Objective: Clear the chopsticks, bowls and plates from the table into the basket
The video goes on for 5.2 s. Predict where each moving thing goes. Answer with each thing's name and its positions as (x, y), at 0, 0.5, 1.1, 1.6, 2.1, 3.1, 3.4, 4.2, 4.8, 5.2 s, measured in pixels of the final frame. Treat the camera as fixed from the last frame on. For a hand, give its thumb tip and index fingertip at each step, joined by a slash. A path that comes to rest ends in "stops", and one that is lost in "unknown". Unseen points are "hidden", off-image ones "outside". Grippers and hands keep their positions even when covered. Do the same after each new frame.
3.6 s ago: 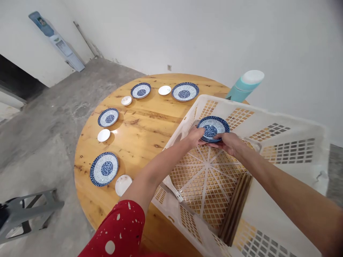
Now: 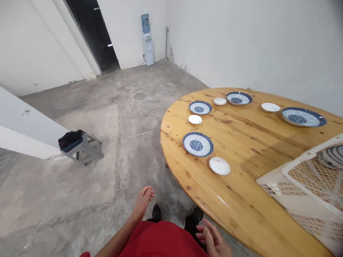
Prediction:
blue-and-white patterned plate: (303, 117) (303, 117) (303, 117) (303, 117) (303, 117) (303, 117) (303, 117) (303, 117) (303, 117) (312, 117)
left hand: (153, 188)/(154, 189) (141, 175)/(144, 177) (128, 141)/(129, 147) (124, 118)/(126, 123) (143, 101)/(145, 105) (168, 80)/(168, 83) (178, 75)/(178, 78) (213, 75)/(212, 79) (284, 88)/(278, 88) (311, 106)/(301, 106)
right hand: (197, 222)/(195, 217) (168, 187)/(168, 185) (157, 138)/(156, 140) (140, 121)/(140, 124) (146, 107)/(146, 111) unknown

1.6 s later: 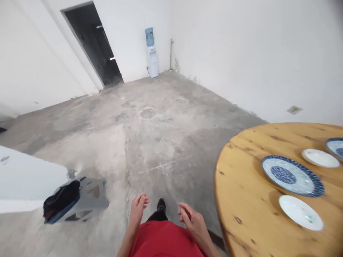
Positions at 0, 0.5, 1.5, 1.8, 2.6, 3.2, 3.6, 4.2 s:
left hand: (147, 194)/(147, 196) (172, 150)/(173, 154) (198, 107)/(198, 110) (212, 99)/(212, 103) (284, 104)/(279, 109) outside outside outside
right hand: (182, 210)/(177, 208) (182, 166)/(178, 167) unknown

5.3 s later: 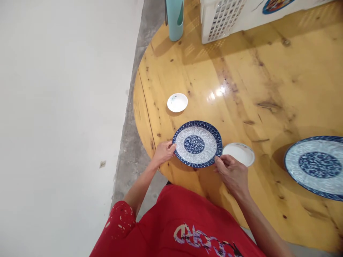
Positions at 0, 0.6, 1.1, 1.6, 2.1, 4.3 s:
blue-and-white patterned plate: (196, 145) (197, 141) (197, 139) (235, 151) outside (341, 170)
left hand: (176, 145)/(173, 152) (177, 140)/(170, 148) (179, 134)/(173, 138) (205, 143)/(193, 150) (308, 175)/(293, 184) (287, 158)/(284, 163)
right hand: (214, 157)/(217, 163) (214, 154)/(218, 161) (209, 153)/(208, 158) (258, 172)/(250, 176) outside outside

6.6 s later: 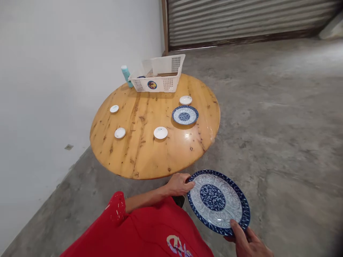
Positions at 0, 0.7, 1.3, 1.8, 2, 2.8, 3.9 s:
blue-and-white patterned plate: (217, 201) (208, 133) (193, 115) (190, 114) (190, 115) (188, 117) (201, 113)
left hand: (192, 183)/(189, 187) (190, 134)/(190, 139) (182, 118)/(182, 124) (180, 120)/(180, 124) (180, 120)/(179, 124) (178, 121)/(174, 123) (192, 115)/(186, 118)
right hand: (231, 219)/(227, 226) (222, 137)/(228, 146) (204, 115)/(207, 121) (199, 113)/(206, 115) (199, 115)/(205, 116) (196, 114)/(200, 116) (208, 106)/(204, 113)

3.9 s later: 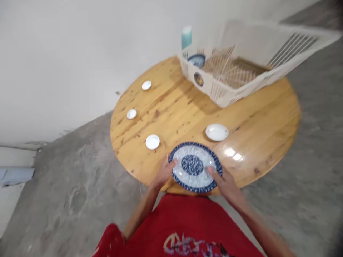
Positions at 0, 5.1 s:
blue-and-white patterned plate: (194, 167) (227, 87)
left hand: (176, 161)/(176, 155) (242, 74)/(229, 74)
right hand: (208, 170)/(206, 168) (238, 85)/(237, 81)

